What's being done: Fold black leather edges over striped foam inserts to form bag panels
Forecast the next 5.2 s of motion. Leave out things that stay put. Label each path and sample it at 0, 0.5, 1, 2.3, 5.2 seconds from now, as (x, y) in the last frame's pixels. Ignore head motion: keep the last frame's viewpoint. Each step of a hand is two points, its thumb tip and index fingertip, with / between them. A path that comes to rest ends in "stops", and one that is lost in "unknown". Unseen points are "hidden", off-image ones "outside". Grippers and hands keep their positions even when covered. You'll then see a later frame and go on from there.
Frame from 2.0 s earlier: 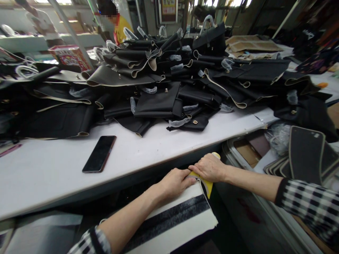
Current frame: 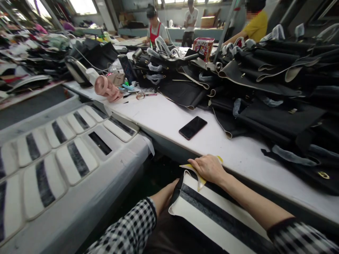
yellow forked scraper tool: (202, 174) (192, 169) (190, 167) (197, 177) (163, 228)
right hand: (189, 160)/(199, 168) (176, 163)/(188, 165) (172, 165)/(183, 164) (179, 171)/(191, 174) (167, 212)/(160, 205)

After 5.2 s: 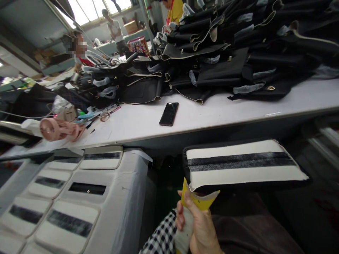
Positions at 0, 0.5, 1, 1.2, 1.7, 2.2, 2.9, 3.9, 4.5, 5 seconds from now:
yellow forked scraper tool: (193, 209) (189, 211) (187, 211) (192, 213) (198, 209) (202, 204) (205, 198) (242, 111) (235, 108) (235, 108)
right hand: (187, 192)/(180, 194) (186, 192)/(181, 195) (187, 192)/(181, 203) (187, 192)/(183, 202) (188, 187)/(184, 202) (191, 186)/(188, 202) (194, 186)/(192, 202) (231, 110)/(232, 107) (303, 130)/(278, 123) (268, 170)/(267, 134)

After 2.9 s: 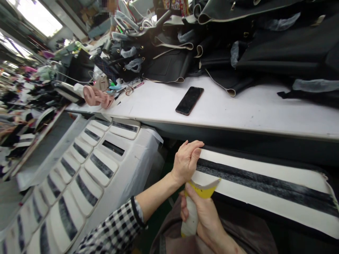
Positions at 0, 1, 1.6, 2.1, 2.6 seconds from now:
yellow forked scraper tool: (196, 198) (290, 120) (281, 114) stops
left hand: (199, 149)/(206, 146) (193, 178)/(196, 154) (210, 178)/(203, 150) unknown
right hand: (188, 185)/(182, 195) (271, 117)/(276, 112) outside (284, 207)/(312, 166) outside

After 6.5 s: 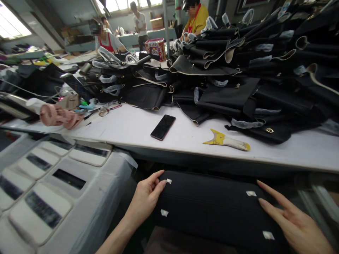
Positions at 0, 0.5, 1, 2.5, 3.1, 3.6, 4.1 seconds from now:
black base panel with four studs: (213, 210) (211, 207) (207, 206) (204, 206) (213, 212) (212, 213) (209, 212)
left hand: (165, 180)/(164, 171) (164, 178)/(164, 172) (167, 181)/(162, 172) (164, 194)/(156, 195) (158, 211)/(152, 218) (157, 210)/(152, 218) (156, 211)/(155, 199)

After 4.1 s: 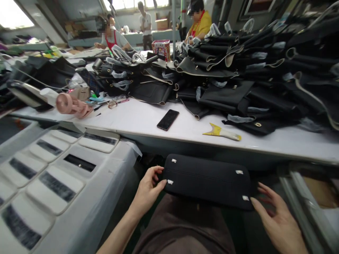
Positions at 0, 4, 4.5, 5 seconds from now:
black leather bag with striped white insert: hidden hidden (119, 163) (120, 223)
black base panel with four studs: (207, 181) (199, 159) (80, 180) (74, 235)
left hand: (165, 180)/(164, 173) (162, 157)/(166, 155) unknown

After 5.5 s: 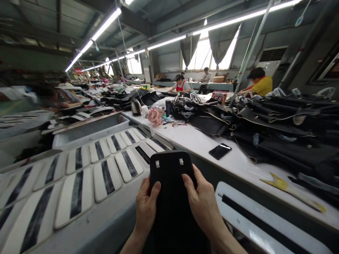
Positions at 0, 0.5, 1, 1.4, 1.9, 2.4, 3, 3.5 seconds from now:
black base panel with four studs: (174, 208) (189, 227) (198, 228) (202, 223) (208, 228) (209, 228) (175, 212) (182, 223)
left hand: (158, 183)/(159, 176) (174, 189)/(177, 190) (180, 188)/(182, 201) (193, 181)/(191, 189) (194, 180)/(189, 190) (194, 181)/(193, 189) (184, 181)/(183, 179) (171, 214)/(172, 197)
right hand: (186, 174)/(186, 162) (200, 186)/(198, 187) (212, 192)/(208, 188) (216, 193)/(214, 189) (228, 199)/(222, 195) (225, 194)/(224, 204) (204, 232)/(204, 208) (200, 195)/(193, 190)

